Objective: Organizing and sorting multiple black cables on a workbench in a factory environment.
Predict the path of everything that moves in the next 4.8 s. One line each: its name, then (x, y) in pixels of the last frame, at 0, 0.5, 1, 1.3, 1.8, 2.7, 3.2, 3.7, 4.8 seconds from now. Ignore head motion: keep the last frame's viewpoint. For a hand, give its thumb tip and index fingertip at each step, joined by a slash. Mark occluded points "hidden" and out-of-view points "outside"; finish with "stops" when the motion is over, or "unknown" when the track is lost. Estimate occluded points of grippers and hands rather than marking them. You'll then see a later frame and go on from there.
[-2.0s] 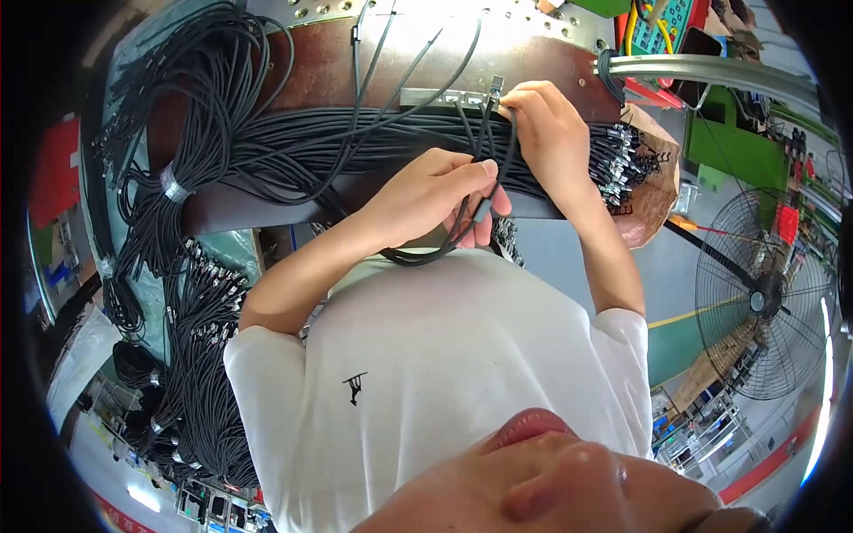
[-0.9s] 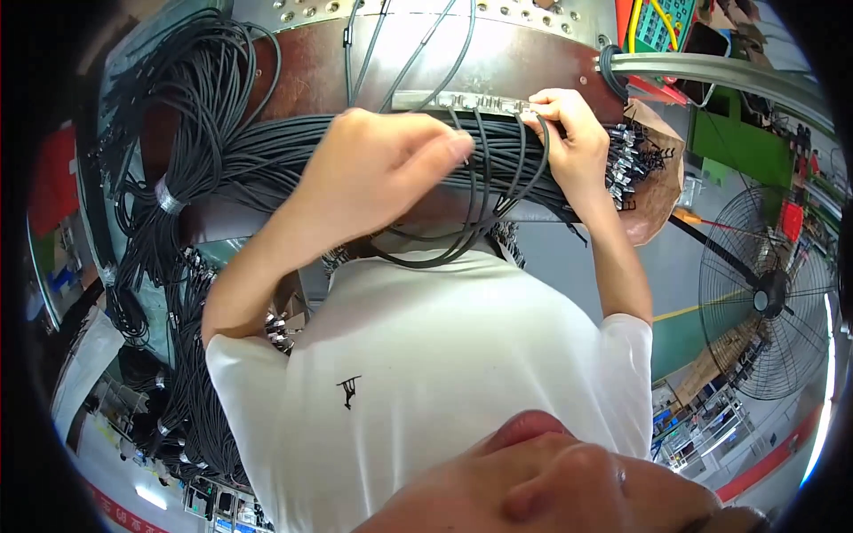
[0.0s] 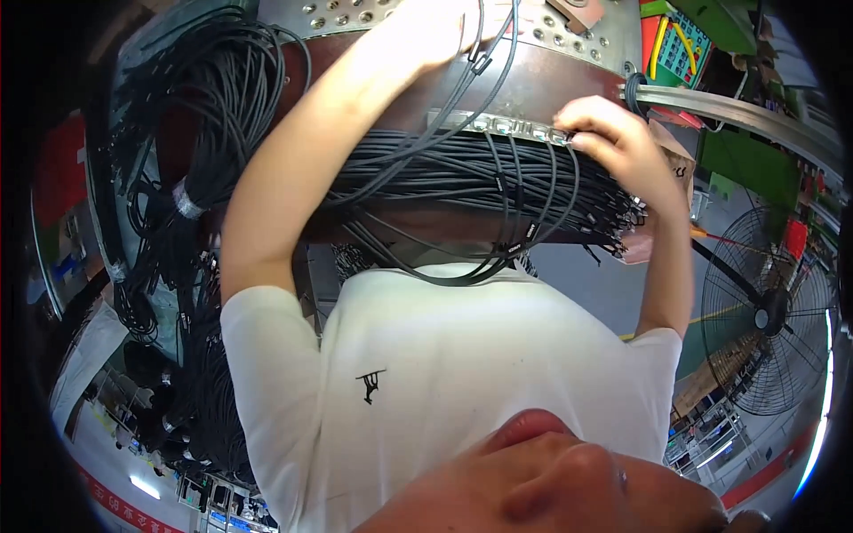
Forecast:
small bunch of black cables: (520, 227) (520, 227) (520, 227) (505, 229) (491, 108) (486, 94) (481, 94) (388, 106) (388, 106)
black branched plastic runner: hidden hidden (498, 48) (500, 69) stops
left hand: outside outside/(522, 5) (113, 94)/(157, 85) (427, 108)/(419, 81) (484, 32)/(522, 68) outside outside (325, 238)/(321, 231) (441, 294)/(453, 256)
right hand: (570, 123)/(568, 109) outside (538, 57)/(543, 27) (523, 139)/(520, 116) outside outside outside (563, 236)/(567, 220) (675, 167)/(681, 152)

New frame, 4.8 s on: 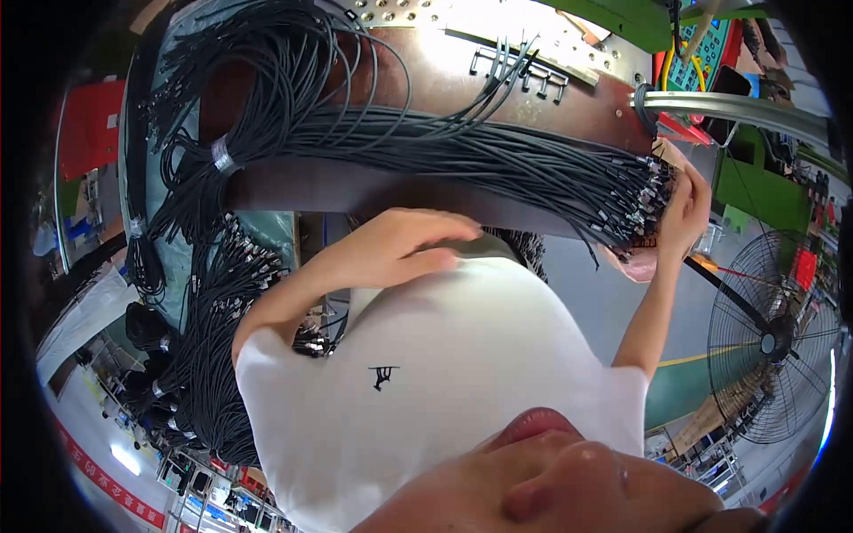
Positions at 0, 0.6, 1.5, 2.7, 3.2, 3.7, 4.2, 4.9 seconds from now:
slotted metal fixture bar: (525, 52) (525, 52) (556, 87) (536, 117) (538, 113) (540, 109) (541, 117) (536, 119)
small bunch of black cables: hidden hidden (605, 214) (492, 177) (504, 190) (524, 196) (537, 196) (552, 204)
black branched plastic runner: (521, 71) (681, 156) hidden hidden hidden hidden hidden hidden
left hand: (455, 267)/(469, 236) (420, 122)/(419, 99) (636, 237)/(615, 239) (492, 126)/(514, 151) (498, 138)/(518, 169) (549, 164)/(554, 201) (564, 155)/(562, 197) (526, 193)/(537, 170)
right hand: (682, 175)/(687, 162) (705, 169)/(712, 157) (567, 93)/(559, 80) (529, 131)/(519, 115) (546, 127)/(547, 116) (560, 127)/(560, 111) (577, 137)/(574, 126) (589, 141)/(588, 127)

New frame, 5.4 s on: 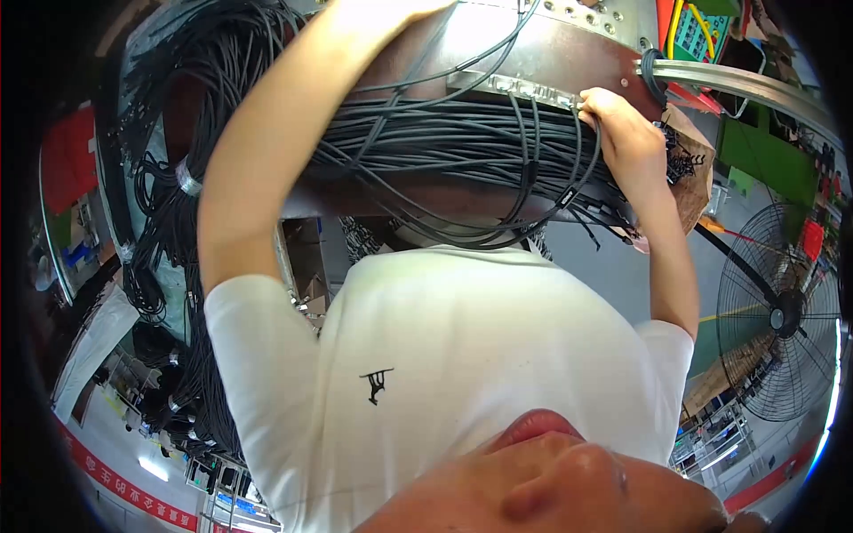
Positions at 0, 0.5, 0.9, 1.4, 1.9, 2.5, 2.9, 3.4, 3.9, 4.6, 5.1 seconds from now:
small bunch of black cables: (407, 83) (480, 41) (444, 72) hidden hidden hidden hidden hidden hidden hidden hidden
small bunch of black cables: (536, 193) (537, 194) (537, 194) (519, 203) (453, 30) (486, 48) (492, 54) (494, 55) (487, 48) stops
black branched plastic runner: hidden hidden outside (505, 34) stops
left hand: outside outside (465, 28)/(460, 54) (365, 88)/(405, 124) outside outside outside outside (336, 212)/(332, 200) (334, 194)/(333, 183) (485, 255)/(511, 190)
right hand: (592, 116)/(587, 101) outside outside (543, 109)/(540, 86) outside outside outside outside (581, 249)/(594, 230) (584, 213)/(581, 195) (610, 89)/(615, 62)

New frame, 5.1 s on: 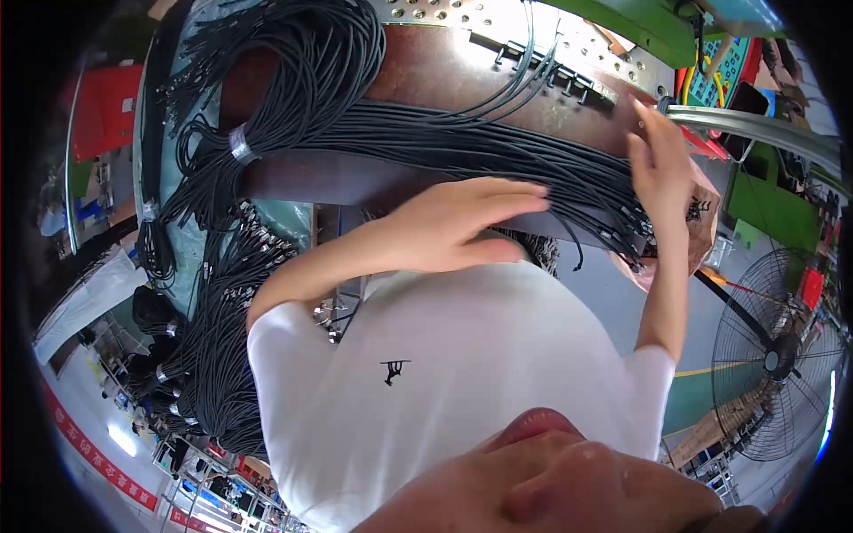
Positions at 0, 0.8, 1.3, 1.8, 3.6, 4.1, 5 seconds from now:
slotted metal fixture bar: (546, 67) (546, 67) (546, 67) (546, 67) (559, 119) (560, 120) (566, 119)
small bunch of black cables: hidden hidden hidden (637, 207) (506, 204) (515, 203) (535, 202)
left hand: (512, 259)/(542, 205) (409, 90)/(408, 78) (465, 144)/(441, 128) (662, 219)/(646, 241) (508, 132)/(533, 159) (517, 140)/(536, 171) (547, 176)/(555, 220)
right hand: (632, 132)/(639, 108) (686, 220)/(719, 220) (620, 234)/(646, 217) (618, 164)/(633, 144) (542, 119)/(542, 109) (561, 125)/(559, 114) (590, 137)/(589, 125)

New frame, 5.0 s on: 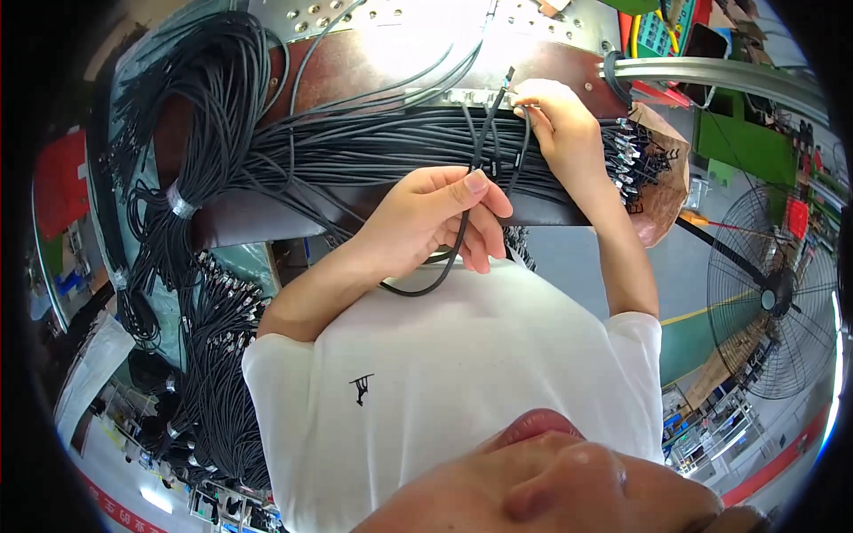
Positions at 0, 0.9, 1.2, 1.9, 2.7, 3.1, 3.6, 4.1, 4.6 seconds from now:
small bunch of black cables: (380, 96) (466, 54) (451, 53) hidden hidden hidden hidden hidden hidden
small bunch of black cables: (480, 193) (499, 187) (499, 187) (499, 187) (417, 66) (456, 67) (458, 68) (447, 69) (447, 69)
left hand: (479, 169)/(500, 214) outside outside (135, 104)/(148, 118) outside outside outside (319, 237)/(314, 225) (319, 223)/(312, 210)
right hand: (528, 110)/(524, 97) outside outside (495, 78)/(500, 53) outside outside outside (569, 226)/(574, 207) (556, 211)/(555, 196)

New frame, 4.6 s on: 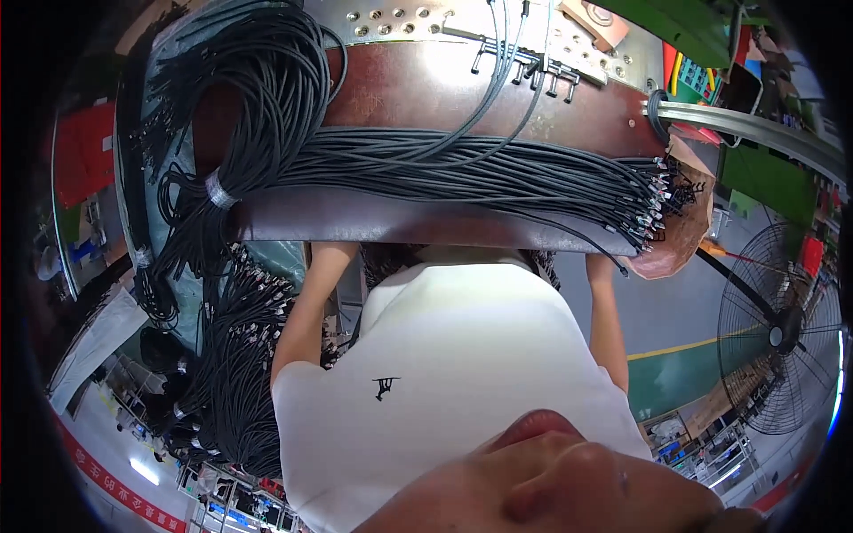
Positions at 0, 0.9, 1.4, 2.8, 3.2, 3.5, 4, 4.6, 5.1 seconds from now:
slotted metal fixture bar: (528, 51) (528, 51) (528, 51) (549, 138) (543, 140) (541, 144) (542, 133) stops
small bunch of black cables: hidden hidden hidden (490, 220) (492, 222) (511, 234) (520, 233) (536, 226) (566, 209)
left hand: (353, 222)/(348, 209) (553, 240)/(563, 155) (410, 125)/(406, 112) (478, 146)/(515, 150) (490, 149)/(522, 177) (517, 173)/(541, 191) (534, 160)/(556, 209) (534, 155)/(549, 188) (562, 214)/(573, 182)
right hand: (585, 235)/(586, 221) (556, 82)/(580, 59) (658, 143)/(664, 127) (536, 143)/(519, 125) (534, 152)/(527, 133) (556, 144)/(556, 131) (567, 158)/(550, 136) (585, 148)/(584, 135) (583, 146)/(596, 143)

